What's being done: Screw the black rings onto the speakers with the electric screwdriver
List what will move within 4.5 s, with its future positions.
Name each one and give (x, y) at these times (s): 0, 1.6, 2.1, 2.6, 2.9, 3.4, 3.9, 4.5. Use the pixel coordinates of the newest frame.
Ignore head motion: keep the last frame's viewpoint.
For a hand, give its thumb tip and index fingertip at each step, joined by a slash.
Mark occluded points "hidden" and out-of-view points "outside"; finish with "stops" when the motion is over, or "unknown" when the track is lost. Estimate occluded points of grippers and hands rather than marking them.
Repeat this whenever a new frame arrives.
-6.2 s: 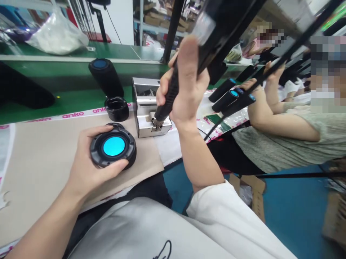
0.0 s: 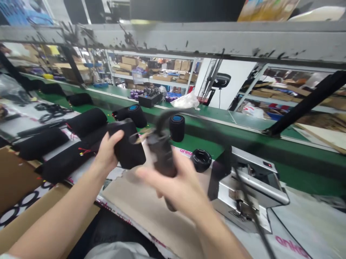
black electric screwdriver: (164, 164) hidden (207, 186) (185, 184) (212, 221) (177, 204) (183, 214) (225, 219)
black cylindrical speaker with blue end: hidden (134, 107) (144, 165) (143, 169) (142, 172) (142, 176) (147, 181) (158, 201)
black plastic ring: hidden hidden hidden hidden (181, 209) (177, 209) (178, 213) (185, 193)
left hand: (123, 130)/(125, 129) (139, 92)/(126, 91) (147, 180)/(147, 138) (149, 181)/(142, 151) (147, 192)/(143, 152) (135, 218)/(140, 152) (150, 208)/(149, 157) (160, 235)/(167, 166)
right hand: (132, 176)/(140, 150) (315, 140)/(303, 122) (186, 178)/(196, 177) (184, 196)/(184, 181) (200, 233)/(202, 214) (172, 221)/(181, 204) (175, 230)/(185, 213) (178, 216)/(198, 186)

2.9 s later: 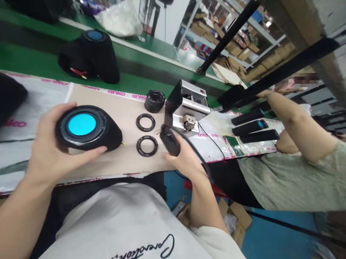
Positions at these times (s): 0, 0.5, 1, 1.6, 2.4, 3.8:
black electric screwdriver: (171, 142) (143, 144) (150, 147) (188, 132) (173, 141) (161, 137)
black cylindrical speaker with blue end: (89, 129) (92, 133) (101, 136) (124, 148) (131, 143) (132, 139)
black plastic ring: (147, 145) (144, 147) (146, 149) (153, 126) (141, 142) (129, 140)
left hand: (108, 147)/(74, 102) (105, 173)/(66, 101) (118, 158)/(89, 107) (136, 169)/(122, 111) (141, 160)/(140, 122) (146, 161)/(123, 99)
right hand: (164, 153)/(163, 141) (142, 156)/(146, 142) (145, 160)/(151, 147) (150, 148)/(163, 118) (148, 161)/(155, 122) (131, 159)/(143, 122)

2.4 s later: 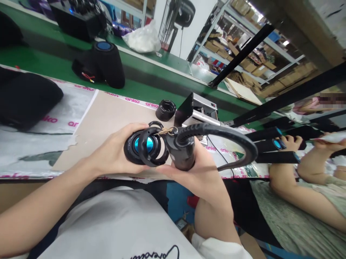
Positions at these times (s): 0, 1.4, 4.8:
black electric screwdriver: (182, 150) (170, 144) (270, 105)
black cylindrical speaker with blue end: (142, 147) (144, 143) (173, 145)
black plastic ring: (153, 147) (142, 143) (176, 145)
left hand: (148, 164)/(152, 128) (154, 165)/(141, 107) (176, 160)/(177, 128)
right hand: (156, 166)/(166, 130) (141, 161)/(155, 129) (276, 81)/(252, 93)

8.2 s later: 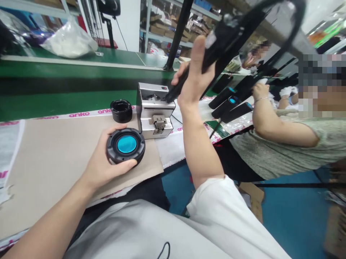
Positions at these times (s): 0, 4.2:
black electric screwdriver: (201, 61) (215, 94)
left hand: (138, 157)/(125, 127) (131, 153)/(121, 127)
right hand: (208, 28)/(196, 51) (208, 82)/(199, 90)

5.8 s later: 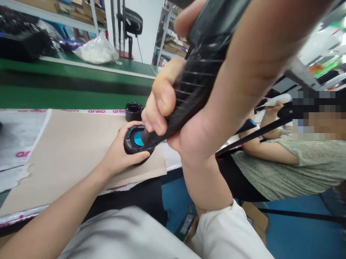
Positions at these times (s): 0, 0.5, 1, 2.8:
black plastic ring: (138, 140) (138, 143) (139, 139) (146, 141)

